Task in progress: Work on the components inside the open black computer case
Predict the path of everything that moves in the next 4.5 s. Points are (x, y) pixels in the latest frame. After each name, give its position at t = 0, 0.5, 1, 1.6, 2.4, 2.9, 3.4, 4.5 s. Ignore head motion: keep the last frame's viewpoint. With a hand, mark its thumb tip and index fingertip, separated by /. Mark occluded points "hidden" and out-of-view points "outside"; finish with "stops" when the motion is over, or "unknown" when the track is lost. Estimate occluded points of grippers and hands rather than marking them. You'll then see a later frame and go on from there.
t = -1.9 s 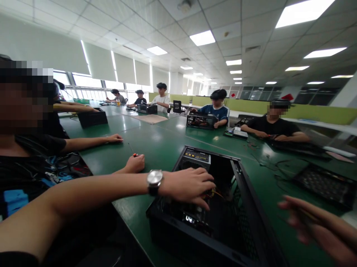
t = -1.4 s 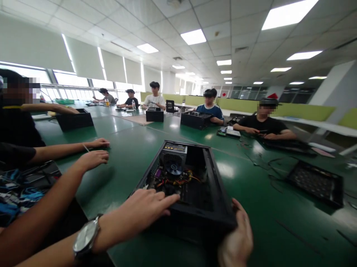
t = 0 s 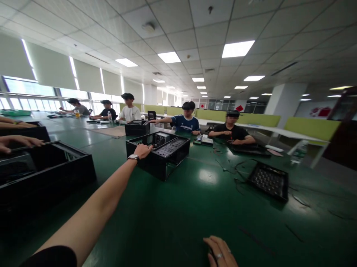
black computer case with red card and drive cage: (159, 152) (159, 173) (165, 259) (165, 259) (165, 259) outside (147, 201) (30, 184)
small screwdriver: hidden hidden (179, 236) (146, 210) hidden hidden hidden hidden
left hand: (154, 151)/(152, 147) (169, 177)/(163, 183) (136, 260)/(161, 242) (124, 228)/(141, 207) (152, 235)/(161, 199) outside (109, 243)/(129, 213) (198, 194)/(201, 180)

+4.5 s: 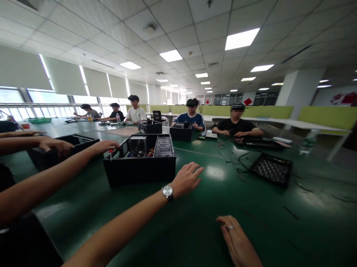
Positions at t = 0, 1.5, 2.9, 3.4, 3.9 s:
black computer case with gold-labelled power supply: (181, 132) (181, 132) (181, 132) (201, 219) (178, 179)
small screwdriver: hidden outside (209, 202) hidden hidden
left hand: (199, 178)/(202, 167) (178, 220)/(200, 207) (181, 204)/(196, 199) outside/(186, 245) (168, 192)/(165, 182)
right hand: (222, 227)/(216, 220) outside/(256, 246) (216, 209)/(207, 196) unknown

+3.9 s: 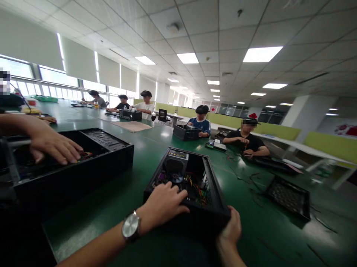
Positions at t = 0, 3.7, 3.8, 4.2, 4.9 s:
black computer case with gold-labelled power supply: (187, 189) (78, 168) stops
black computer case with white-labelled power supply: (186, 133) (186, 133) (186, 133) (186, 133) (198, 236)
CPU cooler with teal fan: hidden (192, 202) (197, 208) (202, 229) (74, 159)
small screwdriver: hidden hidden hidden (260, 263) (186, 184)
left hand: (187, 209)/(183, 196) (198, 230)/(198, 196) (199, 238)/(202, 201) (194, 258)/(212, 224) outside/(165, 252)

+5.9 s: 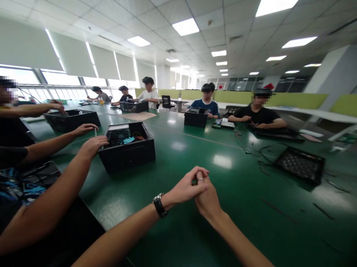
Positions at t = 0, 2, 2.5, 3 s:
small screwdriver: hidden hidden (203, 171) (228, 167)
left hand: (210, 187)/(209, 176) (196, 191)/(191, 185) unknown
right hand: (194, 183)/(192, 175) (189, 173)/(187, 168) (205, 175)/(201, 170) (230, 170)/(222, 160)

